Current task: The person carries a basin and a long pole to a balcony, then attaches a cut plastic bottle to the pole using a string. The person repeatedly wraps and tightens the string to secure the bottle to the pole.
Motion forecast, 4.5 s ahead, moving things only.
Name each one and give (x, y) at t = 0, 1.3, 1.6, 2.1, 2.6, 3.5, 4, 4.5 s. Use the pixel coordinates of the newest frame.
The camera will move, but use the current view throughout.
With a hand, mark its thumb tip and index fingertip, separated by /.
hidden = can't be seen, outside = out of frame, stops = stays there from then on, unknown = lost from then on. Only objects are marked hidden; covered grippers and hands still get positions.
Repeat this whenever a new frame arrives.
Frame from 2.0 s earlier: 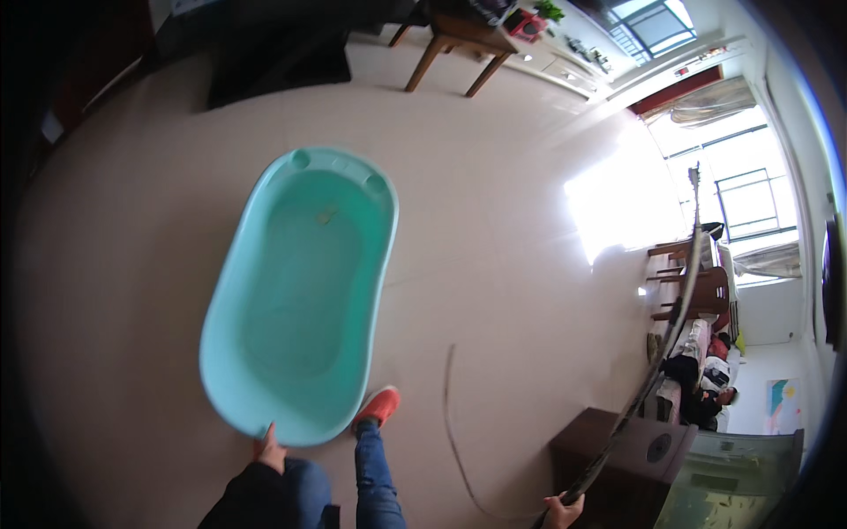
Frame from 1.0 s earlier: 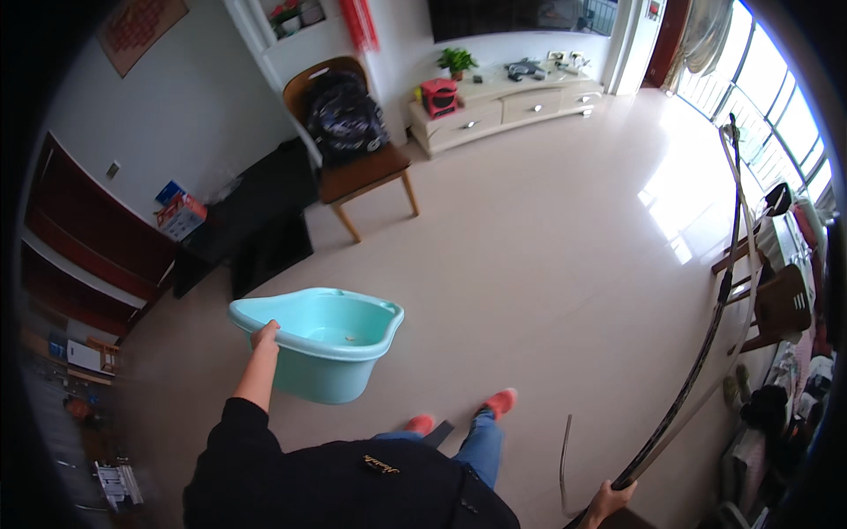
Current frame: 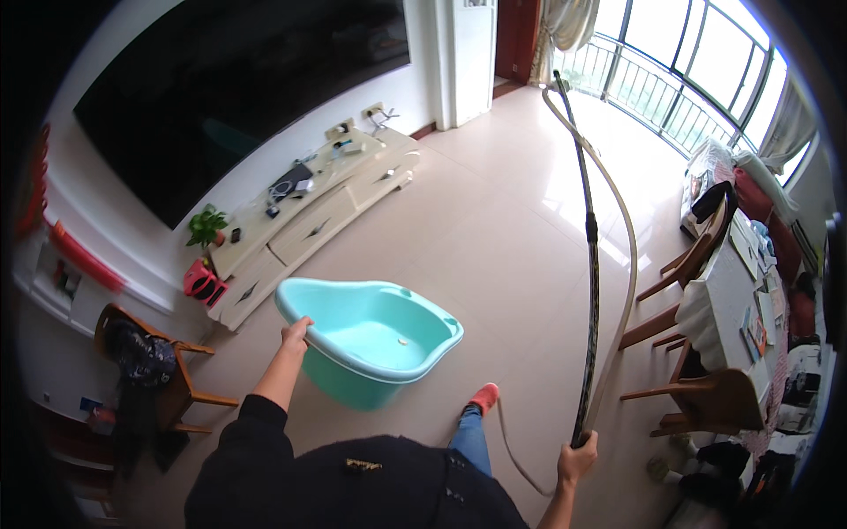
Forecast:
turquoise plastic basin: (371, 340) (578, 107) (596, 94) (631, 97) (641, 115) (651, 139) stops
long pole with hose and cut bottle: (594, 284) (677, 110) (677, 115) (674, 96) (667, 95) (646, 87) (647, 63) (652, 64)
left hand: (311, 321)/(307, 321) (561, 84)/(553, 85) (595, 77)/(590, 78) (632, 80)/(629, 80) (629, 93)/(623, 93) (641, 94)/(642, 104) (656, 81)/(654, 81) (658, 83)/(658, 84)
right hand: (573, 445)/(583, 437) (675, 158)/(679, 157) (678, 157)/(683, 159) (674, 127)/(678, 128) (668, 116)/(670, 117) (644, 94)/(647, 94) (653, 87)/(658, 88) (702, 147)/(703, 154)

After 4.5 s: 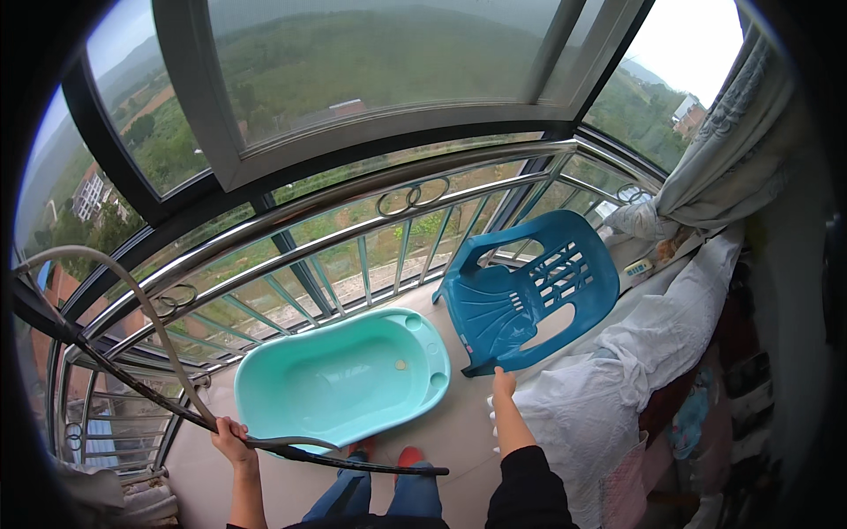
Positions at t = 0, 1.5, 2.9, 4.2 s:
long pole with hose and cut bottle: (126, 378) (206, 472) (124, 408) (116, 435)
blue plastic chair: (527, 294) (517, 308) (387, 412) outside
left hand: (220, 415)/(225, 423) (232, 466)/(243, 471) (200, 469)/(203, 475) (201, 524)/(198, 525)
right hand: (496, 366)/(506, 368) (587, 288)/(597, 282) (551, 505)/(552, 468) outside

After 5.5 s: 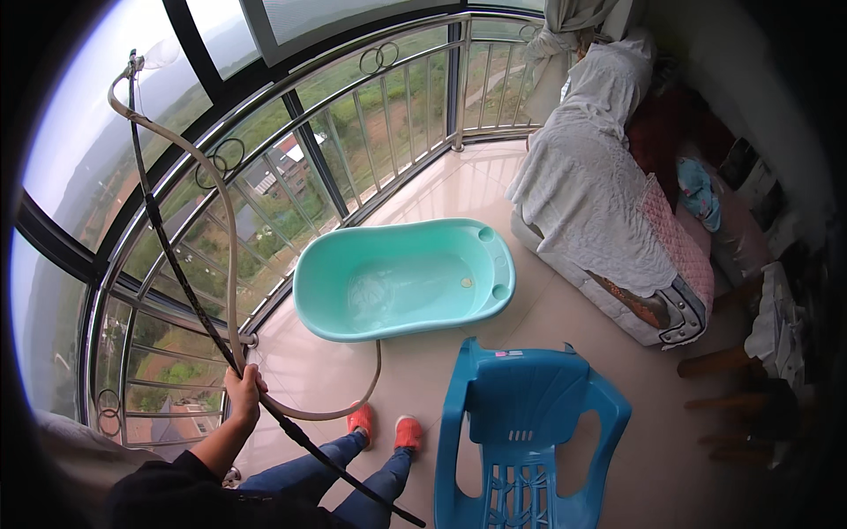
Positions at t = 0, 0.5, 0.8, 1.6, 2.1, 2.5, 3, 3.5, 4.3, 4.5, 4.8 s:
long pole with hose and cut bottle: (179, 275) (156, 311) (119, 269) (183, 125) (192, 92) (209, 100) (224, 110) (202, 108) (137, 115) (139, 115) (178, 113)
blue plastic chair: (527, 436) (559, 376) stops
left hand: (252, 366)/(251, 370) (238, 375)/(238, 383) (152, 323)/(158, 331) (145, 216)/(151, 221) (142, 115)/(145, 119) (149, 149)/(154, 158) (158, 149)/(163, 159) (153, 142)/(159, 150) (139, 111)/(154, 118) (137, 106)/(151, 116) (171, 118)/(193, 128)
right hand: (564, 493)/(565, 499) (441, 446)/(465, 414) (184, 386)/(184, 353) (210, 212)/(216, 209) (183, 151)/(193, 145) (183, 148)/(193, 139) (205, 144)/(214, 136) (181, 151)/(191, 146) (160, 174)/(167, 160) (190, 211)/(202, 156) (280, 249)/(277, 209)

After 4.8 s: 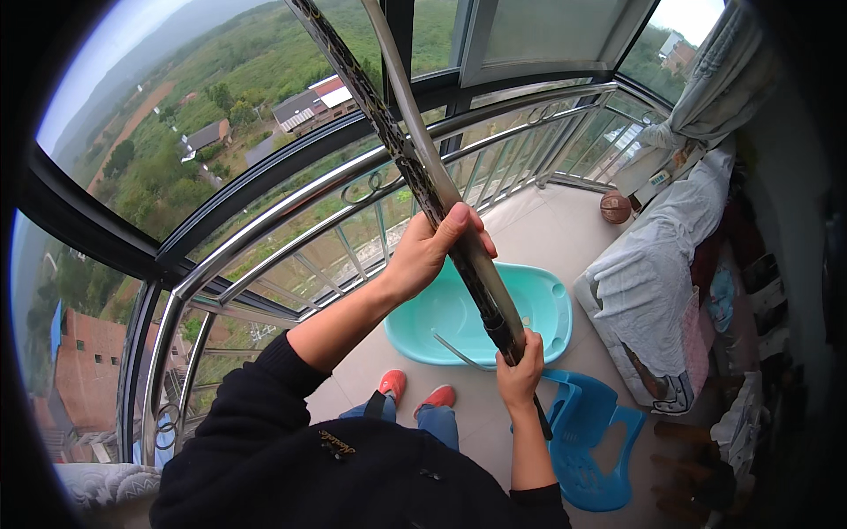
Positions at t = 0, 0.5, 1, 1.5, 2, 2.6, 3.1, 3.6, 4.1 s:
turquoise plastic basin: (476, 315) (476, 315) (476, 315) (464, 321) (441, 295) (461, 295) stops
long pole with hose and cut bottle: (394, 139) (387, 178) (383, 213) (403, 273) (386, 280) (363, 247) (371, 155) (314, 171) (331, 151)
left hand: (461, 207)/(479, 230) (507, 257)/(497, 251) (443, 263)/(432, 258) (427, 303)/(419, 300) (418, 304)/(409, 303) (432, 301)/(426, 300) (470, 280)/(469, 275) (457, 289)/(423, 284) (495, 337)/(490, 338)
right hand: (500, 352)/(521, 330) (497, 342)/(518, 319) (507, 371)/(511, 374) (484, 366)/(492, 374) (485, 326)/(492, 333) (489, 387)/(492, 363) (468, 350)/(472, 353) (474, 315)/(480, 317) (461, 315)/(476, 308)

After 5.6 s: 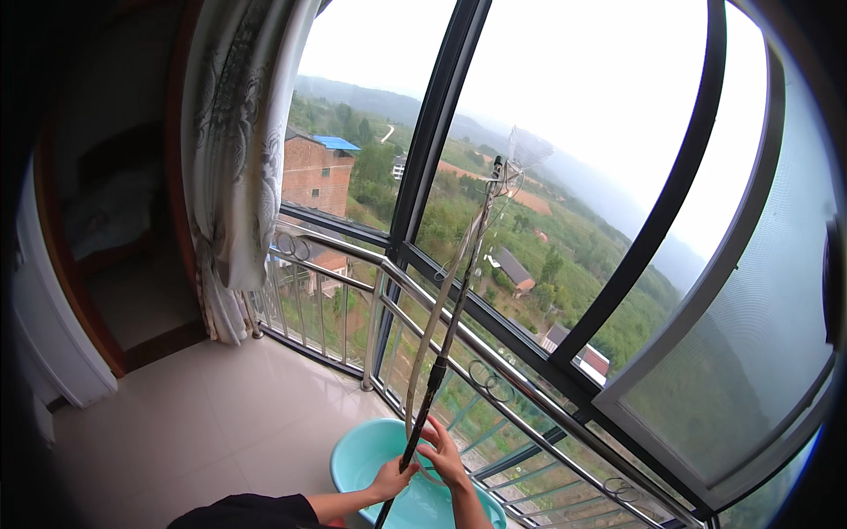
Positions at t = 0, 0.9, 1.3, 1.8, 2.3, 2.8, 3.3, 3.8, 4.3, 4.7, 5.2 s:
long pole with hose and cut bottle: (447, 344) (423, 347) (375, 352) (331, 362) (329, 359) (346, 356) (371, 345) (430, 326) (432, 338) (449, 352) (442, 359)
left hand: (420, 463)/(413, 470) (366, 338)/(377, 291) (301, 224)/(394, 183) (199, 237)/(382, 209) (207, 225)/(376, 214) (306, 201)/(358, 173) (411, 208)/(386, 188) (391, 457)/(374, 447) (421, 414)/(414, 427) (468, 338)/(456, 352) (449, 391)/(439, 391)
right hand: (419, 444)/(429, 418) (380, 466)/(386, 469) (354, 483)/(363, 481) (340, 491)/(346, 489) (338, 493)/(345, 481) (347, 489)/(356, 487) (357, 478)/(367, 476) (400, 389)/(404, 396) (387, 471)/(409, 463) outside (375, 528)/outside

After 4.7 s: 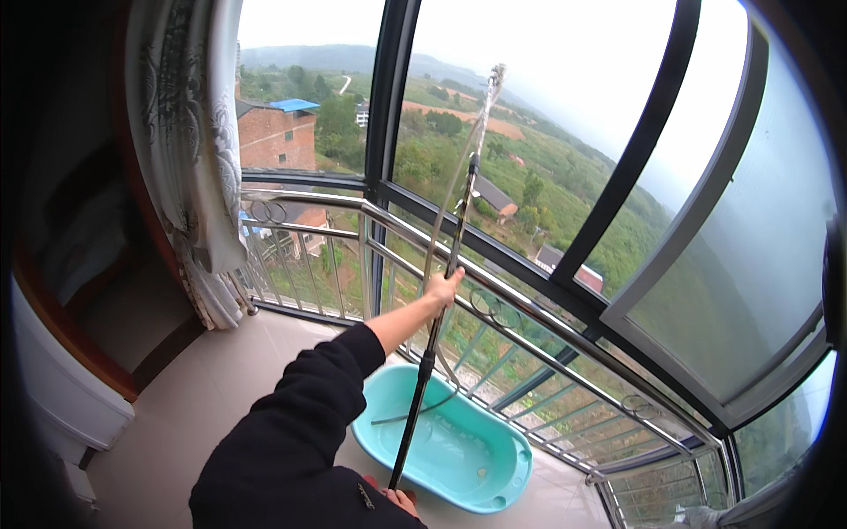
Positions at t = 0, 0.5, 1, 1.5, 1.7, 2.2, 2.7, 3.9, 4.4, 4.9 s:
long pole with hose and cut bottle: (447, 284) (442, 293) (446, 274) (447, 249) (453, 247) (453, 245) (457, 255) (452, 230) (447, 233) (442, 229)
left hand: (465, 267)/(454, 284) (454, 326)/(444, 327) (448, 313)/(440, 323) (452, 281)/(444, 289) (456, 280)/(447, 287) (457, 264)/(444, 270) (436, 259)/(429, 268) (452, 264)/(433, 266) (446, 303)/(435, 299) (434, 304)/(428, 307)
right hand: (381, 494)/(377, 493) (409, 483)/(410, 492) (378, 470)/(376, 484) (388, 450)/(395, 457) (387, 444)/(391, 454) (391, 427)/(394, 433) (392, 428)/(394, 432) (399, 389)/(399, 396) stops

